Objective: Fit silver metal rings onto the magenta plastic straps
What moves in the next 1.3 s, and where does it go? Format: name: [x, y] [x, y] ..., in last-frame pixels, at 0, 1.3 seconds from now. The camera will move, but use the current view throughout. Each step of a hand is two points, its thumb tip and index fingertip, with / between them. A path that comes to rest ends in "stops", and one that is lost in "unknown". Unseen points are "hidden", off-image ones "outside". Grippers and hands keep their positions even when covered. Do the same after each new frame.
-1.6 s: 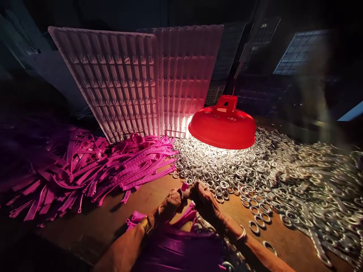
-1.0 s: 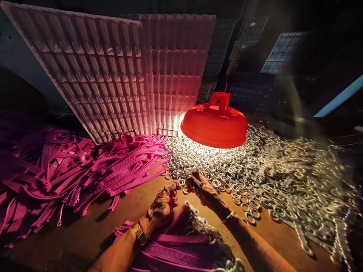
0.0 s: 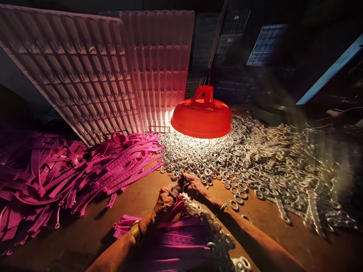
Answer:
magenta plastic strap: [178, 202] [192, 249]
left hand: [184, 187]/[182, 195] [205, 255]/outside
right hand: [181, 183]/[181, 185] [200, 265]/[199, 257]

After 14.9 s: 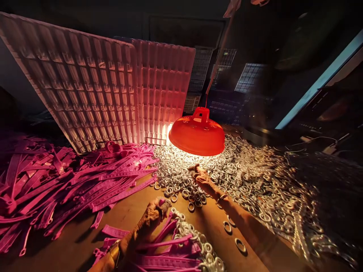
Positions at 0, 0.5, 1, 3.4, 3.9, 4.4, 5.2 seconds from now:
silver metal ring: [194, 175] [184, 187] [173, 203] hidden hidden hidden hidden
magenta plastic strap: hidden hidden hidden [164, 222] [179, 246] outside hidden

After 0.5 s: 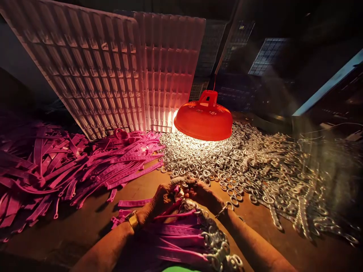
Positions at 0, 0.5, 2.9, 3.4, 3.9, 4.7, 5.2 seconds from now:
silver metal ring: [190, 171] [179, 183] hidden hidden hidden hidden hidden
magenta plastic strap: hidden hidden [170, 199] [184, 216] [189, 241] hidden hidden

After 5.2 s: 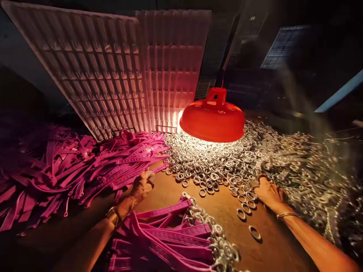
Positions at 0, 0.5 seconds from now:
left hand: [155, 181]/[151, 178] [156, 171]/[157, 166]

